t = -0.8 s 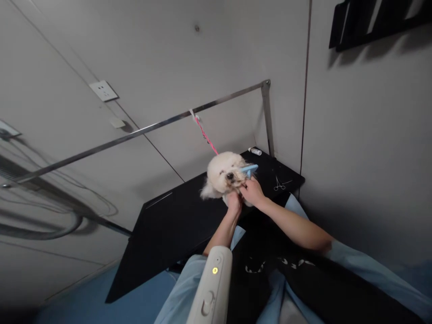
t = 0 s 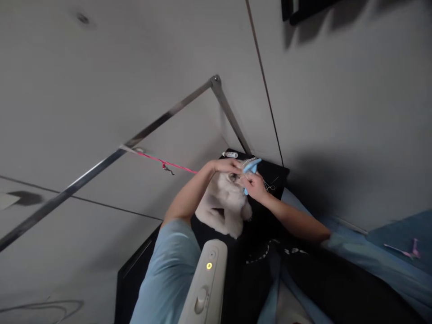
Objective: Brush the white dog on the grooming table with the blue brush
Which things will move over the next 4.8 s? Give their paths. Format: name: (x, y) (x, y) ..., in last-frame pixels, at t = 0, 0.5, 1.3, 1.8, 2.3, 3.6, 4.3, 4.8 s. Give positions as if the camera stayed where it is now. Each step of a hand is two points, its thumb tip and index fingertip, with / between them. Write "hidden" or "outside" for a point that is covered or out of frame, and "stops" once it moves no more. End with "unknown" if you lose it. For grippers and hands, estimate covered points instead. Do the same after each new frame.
blue slicker brush: (250, 172) (254, 186) (235, 186) (240, 181) (242, 181) (239, 173) (222, 192) (221, 196)
small white dog: (224, 198) (221, 192) (218, 195) (222, 190) (223, 189) (223, 187) (215, 191) (207, 206)
left hand: (243, 177)/(238, 177) (245, 172)/(236, 175) (235, 162)/(226, 169) (237, 158)/(230, 166) (247, 170)/(233, 172) (236, 165)/(231, 169) (226, 159)/(226, 163) (215, 170)/(213, 174)
right hand: (241, 178)/(249, 187) (247, 188)/(249, 194) (226, 193)/(228, 189) (234, 183)/(239, 190) (237, 181)/(242, 188) (233, 174)/(238, 181) (218, 197)/(216, 200) (224, 215)/(224, 218)

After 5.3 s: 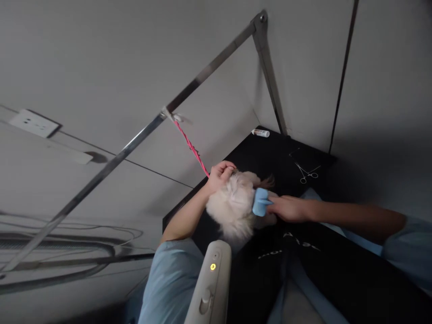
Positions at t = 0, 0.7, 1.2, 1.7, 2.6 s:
blue slicker brush: (250, 185) (253, 195) (237, 193) (225, 191) (237, 241)
small white dog: (236, 202) (239, 219) (230, 222) (228, 222) (222, 201)
left hand: (235, 166)/(233, 170) (231, 184)/(230, 187) (214, 190)/(213, 193) (208, 193)/(209, 196) (219, 201)/(206, 211)

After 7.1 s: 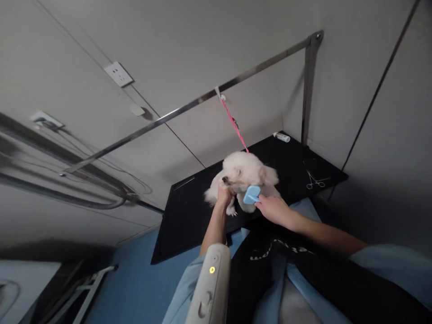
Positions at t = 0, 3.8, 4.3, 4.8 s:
blue slicker brush: (254, 196) (264, 197) (269, 192) (308, 189)
right hand: (254, 202)/(257, 203) (263, 199)/(268, 203) (267, 200)/(274, 198) (301, 198)/(301, 193)

